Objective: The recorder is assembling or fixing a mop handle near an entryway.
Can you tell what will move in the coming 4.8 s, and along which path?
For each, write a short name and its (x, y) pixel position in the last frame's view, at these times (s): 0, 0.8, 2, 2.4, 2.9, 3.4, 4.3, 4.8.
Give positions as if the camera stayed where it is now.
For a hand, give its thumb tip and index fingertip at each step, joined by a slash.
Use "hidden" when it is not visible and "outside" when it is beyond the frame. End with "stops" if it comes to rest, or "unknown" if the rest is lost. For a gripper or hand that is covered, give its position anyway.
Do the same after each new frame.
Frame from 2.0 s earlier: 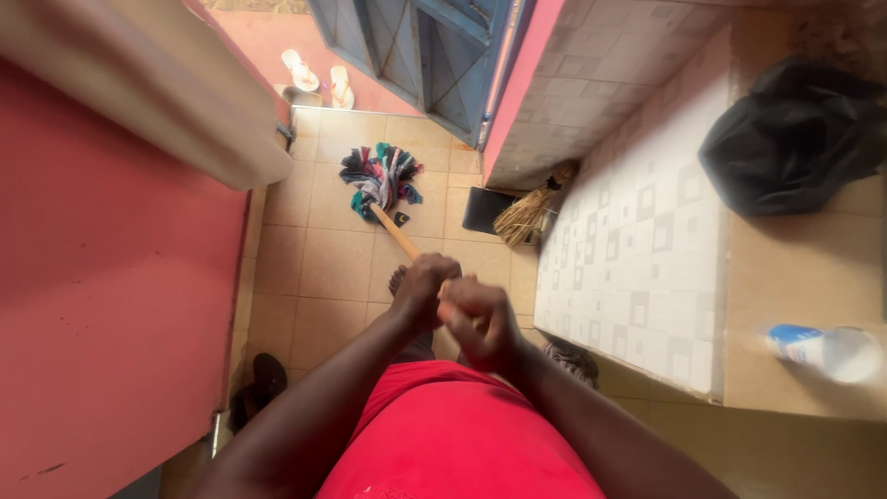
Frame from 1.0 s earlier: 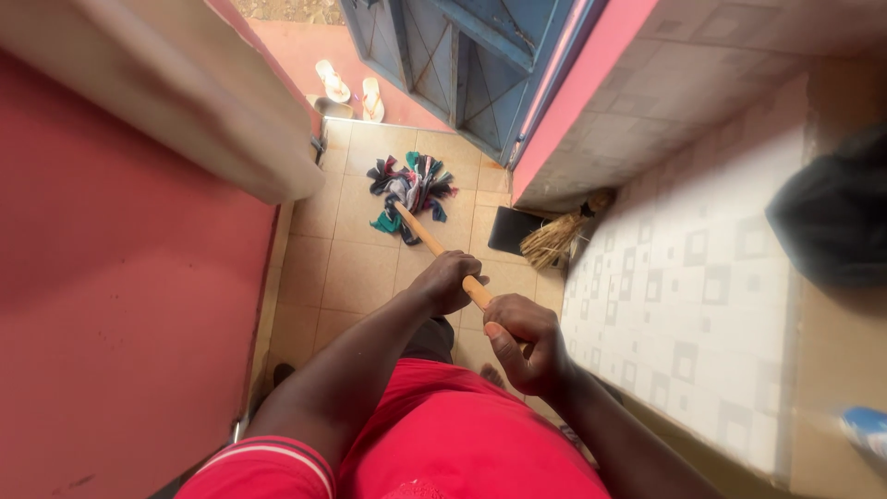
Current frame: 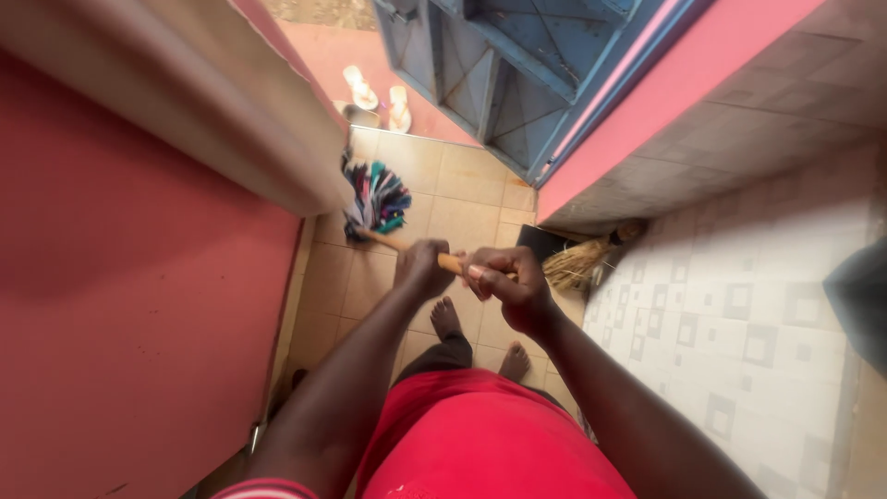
wooden-handled rag mop: (377, 233) (497, 244) (538, 202) (471, 224) (502, 282) (638, 235) (516, 203) (447, 258)
left hand: (466, 256)/(446, 267) (562, 274)/(545, 280) (583, 249)/(567, 245) (534, 252)/(514, 256) (581, 288)/(566, 293) (662, 296)/(645, 292) (552, 258)/(548, 254) (522, 284)/(519, 283)
right hand: (478, 271)/(486, 299) (611, 326)/(629, 343) (673, 274)/(645, 287) (610, 258)/(596, 279) (712, 289)/(695, 321) (773, 342)/(738, 364) (678, 274)/(644, 296) (629, 271)/(616, 303)

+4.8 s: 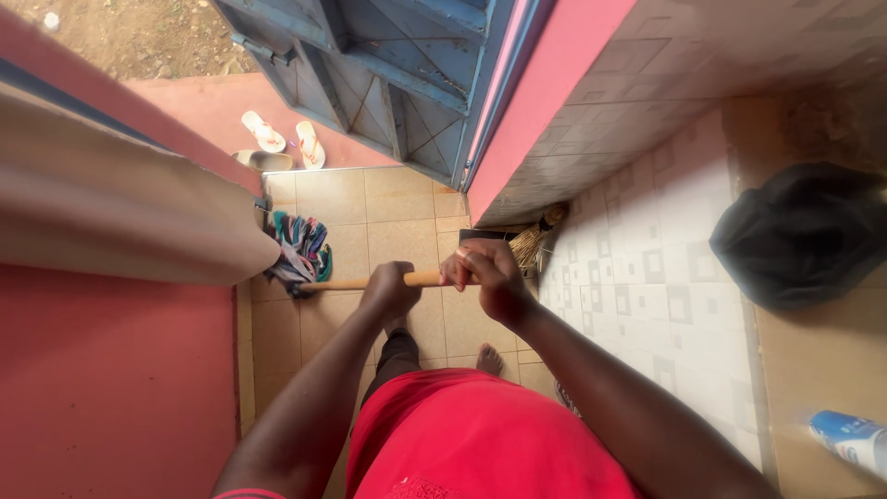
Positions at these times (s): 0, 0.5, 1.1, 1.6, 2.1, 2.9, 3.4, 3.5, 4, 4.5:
wooden-handled rag mop: (315, 280) (351, 242) (232, 198) (191, 162) (212, 107) (216, 55) (215, 34) (216, 35) (218, 42) (220, 31)
left hand: (414, 286)/(413, 286) (452, 264)/(438, 274) (337, 233)/(326, 241) (307, 191)/(293, 204) (347, 142)/(337, 154) (316, 73)/(313, 76) (300, 39)/(295, 56) (301, 40)/(294, 56) (310, 46)/(304, 53) (306, 55)/(305, 58)
right hand: (465, 250)/(465, 283) (466, 292)/(477, 319) (321, 266)/(327, 280) (254, 209)/(269, 223) (287, 110)/(305, 141) outside outside outside outside outside

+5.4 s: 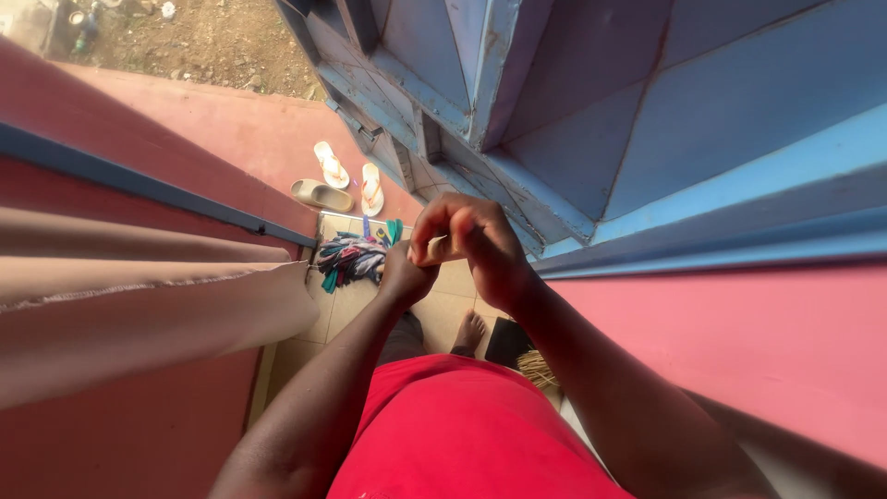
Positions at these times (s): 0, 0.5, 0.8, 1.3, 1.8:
wooden-handled rag mop: (377, 256) (377, 261) (375, 267) (366, 278) (366, 294)
blue metal door: (541, 118) (559, 133) (558, 127) (557, 121) (581, 126)
left hand: (439, 254)/(433, 256) (427, 235)/(418, 246) (425, 240)/(415, 255) (413, 255)/(405, 271) (415, 274)/(407, 286)
right hand: (463, 228)/(424, 249) (543, 165)/(562, 151) (539, 169)/(571, 156) (530, 167)/(565, 151) (483, 187)/(518, 159)

